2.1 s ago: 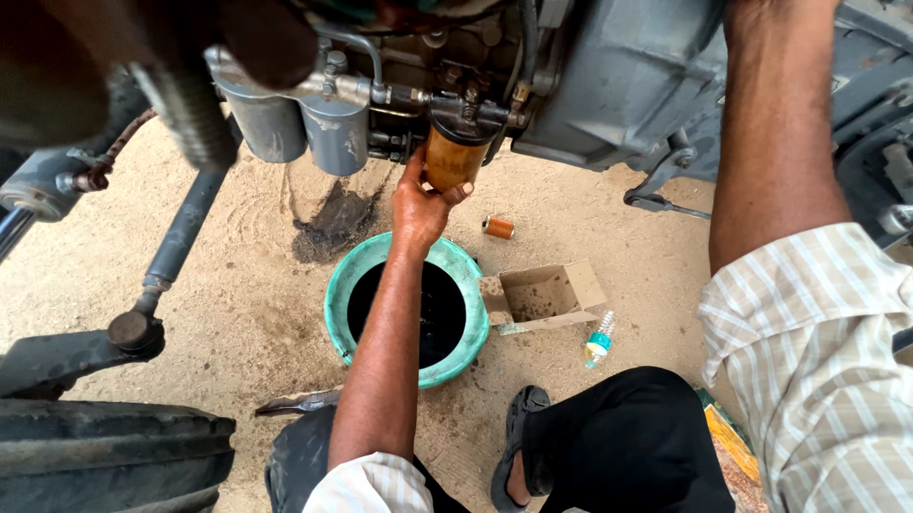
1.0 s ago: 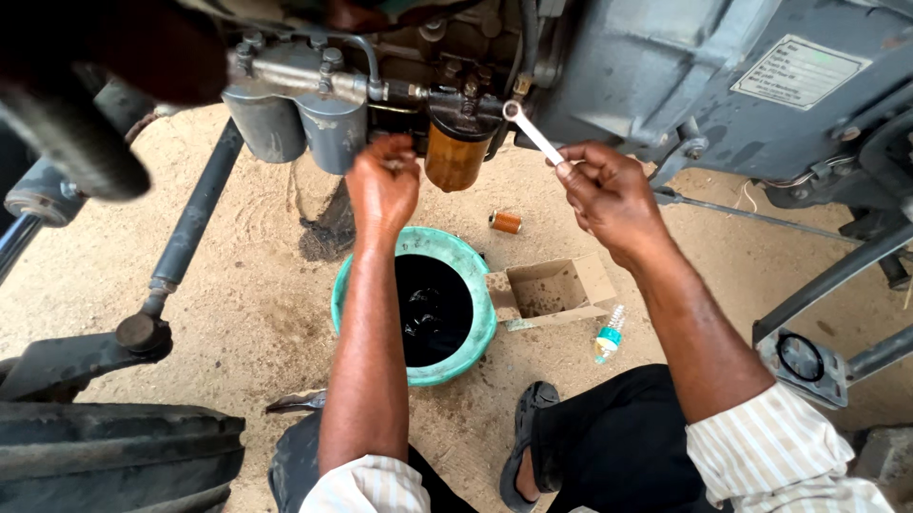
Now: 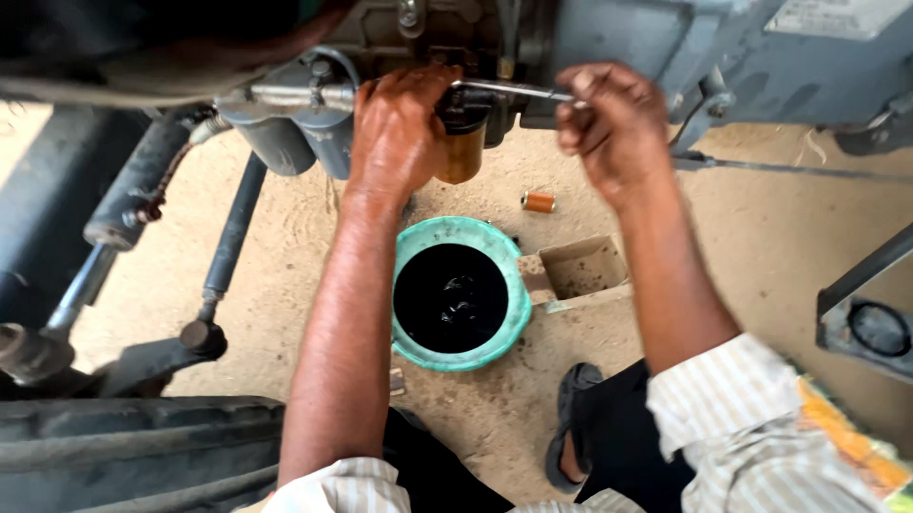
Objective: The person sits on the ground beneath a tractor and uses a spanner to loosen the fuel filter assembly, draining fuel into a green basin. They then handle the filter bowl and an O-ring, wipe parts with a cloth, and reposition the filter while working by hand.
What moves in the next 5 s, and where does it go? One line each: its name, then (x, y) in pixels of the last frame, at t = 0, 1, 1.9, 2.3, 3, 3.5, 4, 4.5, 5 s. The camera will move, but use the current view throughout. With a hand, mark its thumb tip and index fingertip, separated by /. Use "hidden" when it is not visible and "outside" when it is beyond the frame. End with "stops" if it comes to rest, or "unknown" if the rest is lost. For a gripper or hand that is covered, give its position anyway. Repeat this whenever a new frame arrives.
silver combination spanner: (516, 90) (519, 82) (487, 105) (495, 102) (505, 114) (445, 114) (516, 78) (479, 114) (520, 90)
left hand: (420, 113)/(451, 71) (451, 104)/(451, 67) (424, 113)/(444, 67) (431, 112)/(450, 73) (436, 116)/(449, 70) (445, 105)/(442, 56) (449, 113)/(443, 74) (443, 117)/(451, 68) (455, 111)/(446, 73)
right hand: (575, 81)/(569, 81) (577, 74)/(563, 78) (513, 131)/(501, 131) (529, 117)/(516, 126) (572, 76)/(550, 96) (419, 167)/(411, 186) (612, 22)/(581, 80) (523, 115)/(485, 146) (634, 26)/(594, 94)

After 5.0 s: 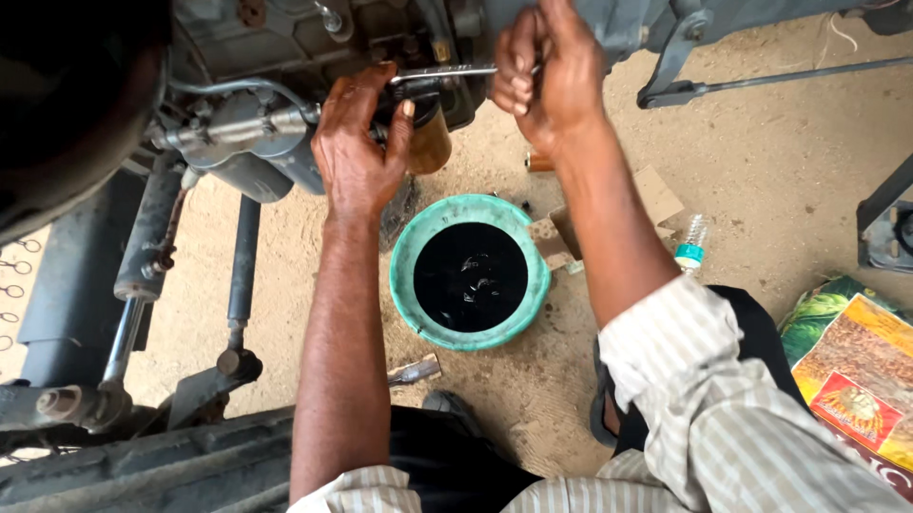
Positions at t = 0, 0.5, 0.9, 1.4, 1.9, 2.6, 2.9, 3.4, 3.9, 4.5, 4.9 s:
silver combination spanner: (459, 71) (430, 102) (436, 102) (448, 84) (393, 107) (397, 107) (461, 84) (401, 111) (392, 121) (396, 110) (434, 86)
right hand: outside/(536, 57) (497, 93)/(467, 148) (498, 95)/(465, 141) (564, 29)/(525, 92) (419, 156)/(403, 197) (418, 152)/(417, 206) (525, 28)/(507, 80) (399, 147)/(407, 184) (385, 141)/(390, 168) (400, 147)/(395, 176) (488, 39)/(495, 98)

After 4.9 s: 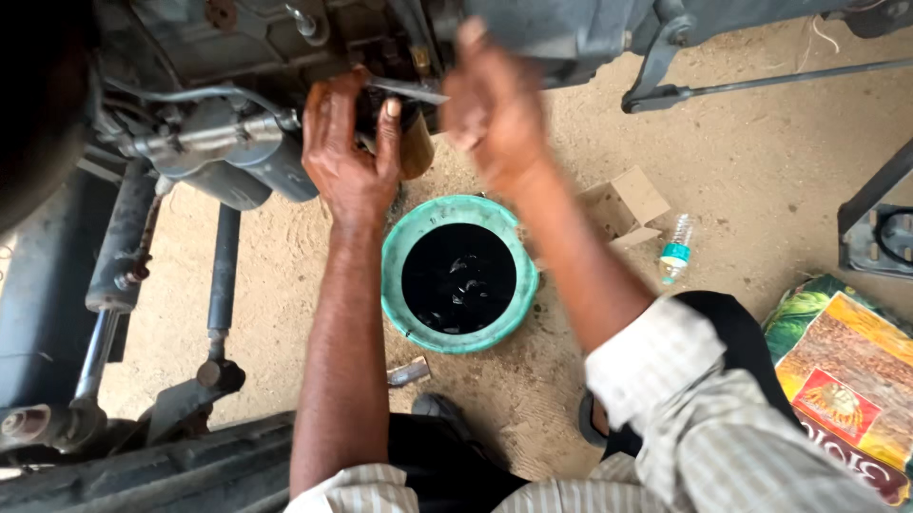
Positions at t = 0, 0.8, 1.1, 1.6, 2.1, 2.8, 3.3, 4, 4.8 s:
silver combination spanner: (414, 93) (431, 91) (370, 105) (354, 146) (339, 185) (454, 82) (444, 88) (375, 110) (323, 96)
left hand: (389, 101)/(365, 75) (383, 202)/(360, 165) (396, 204)/(379, 169) (370, 205)/(363, 187) (346, 194)/(378, 183) (418, 68)/(440, 64) (410, 69)/(428, 66) (394, 137)/(380, 119) (314, 132)/(352, 83)
right hand: (468, 44)/(477, 104) (477, 100)/(448, 65) (412, 160)/(363, 129) (242, 137)/(261, 134) (305, 277)/(340, 270) (553, 163)/(549, 169) (541, 175)/(542, 175) (523, 191)/(524, 186) (527, 220)/(530, 213)

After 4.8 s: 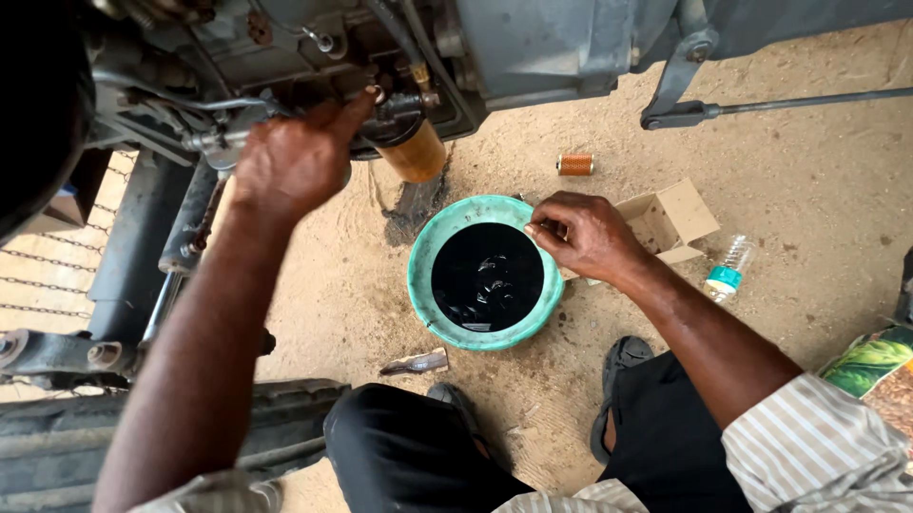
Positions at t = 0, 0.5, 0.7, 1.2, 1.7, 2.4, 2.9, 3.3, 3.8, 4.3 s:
silver combination spanner: (342, 104) (359, 98) (371, 103) (358, 102) (322, 76) (327, 77) (331, 77) (338, 84) (345, 93) (352, 101)
left hand: (333, 136)/(369, 92) (335, 141)/(348, 78) (367, 149)/(358, 98) (367, 147)/(353, 110) (327, 123)/(361, 71) (381, 140)/(358, 133) (332, 125)/(369, 86) (365, 139)/(349, 113) (390, 131)/(365, 118) (319, 124)/(362, 87)
right hand: (530, 230)/(535, 224) (519, 233)/(526, 229) (514, 234)/(524, 230) (509, 245)/(522, 244) (509, 245)/(522, 243) (507, 248)/(518, 246) (512, 249)/(524, 246) (511, 249)/(523, 246) (503, 256)/(514, 254) (512, 255)/(522, 252)

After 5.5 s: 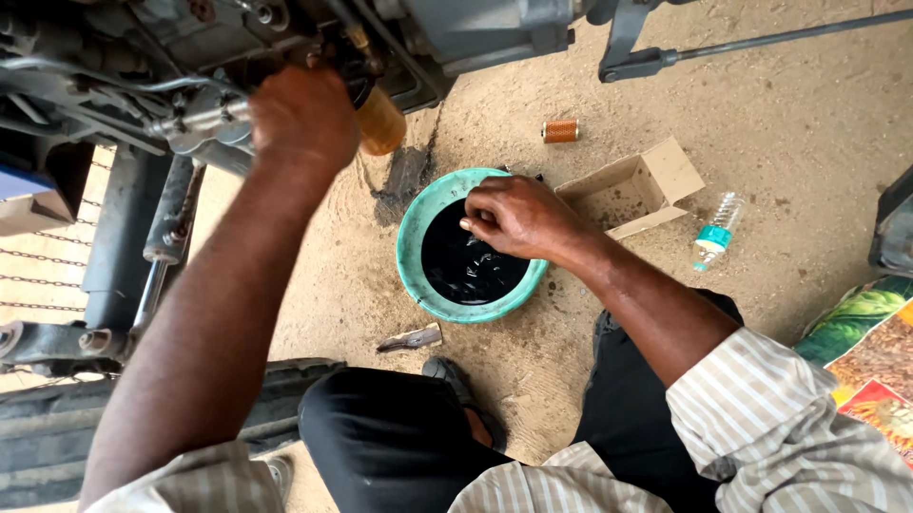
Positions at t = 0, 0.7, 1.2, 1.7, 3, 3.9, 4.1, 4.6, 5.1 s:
left hand: (330, 116)/(305, 89) (272, 85)/(301, 43) (340, 111)/(322, 83) (323, 117)/(307, 104) (315, 121)/(300, 106) (327, 110)/(310, 78) (332, 107)/(307, 75) (300, 116)/(290, 95) (280, 91)/(308, 38)
right hand: (466, 227)/(481, 224) (476, 212)/(485, 202) (477, 157)/(474, 141) (497, 168)/(498, 156) (499, 170)/(504, 159) (499, 172)/(505, 162) (497, 174)/(504, 163) (503, 173)/(509, 164) (506, 172)/(512, 161)

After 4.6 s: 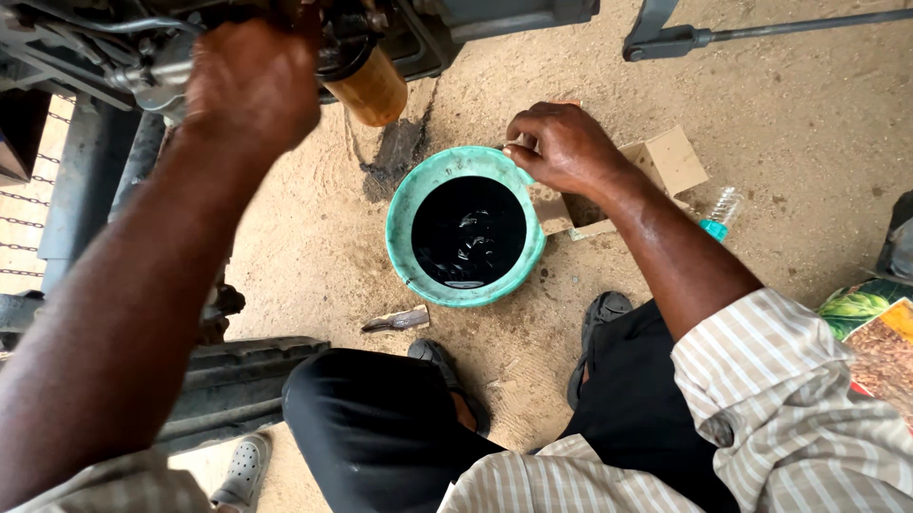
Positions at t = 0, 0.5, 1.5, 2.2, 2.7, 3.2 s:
left hand: (289, 75)/(278, 49) (267, 44)/outside (284, 83)/(281, 60) (315, 69)/(287, 37) (345, 71)/(315, 45) (261, 85)/(287, 29)

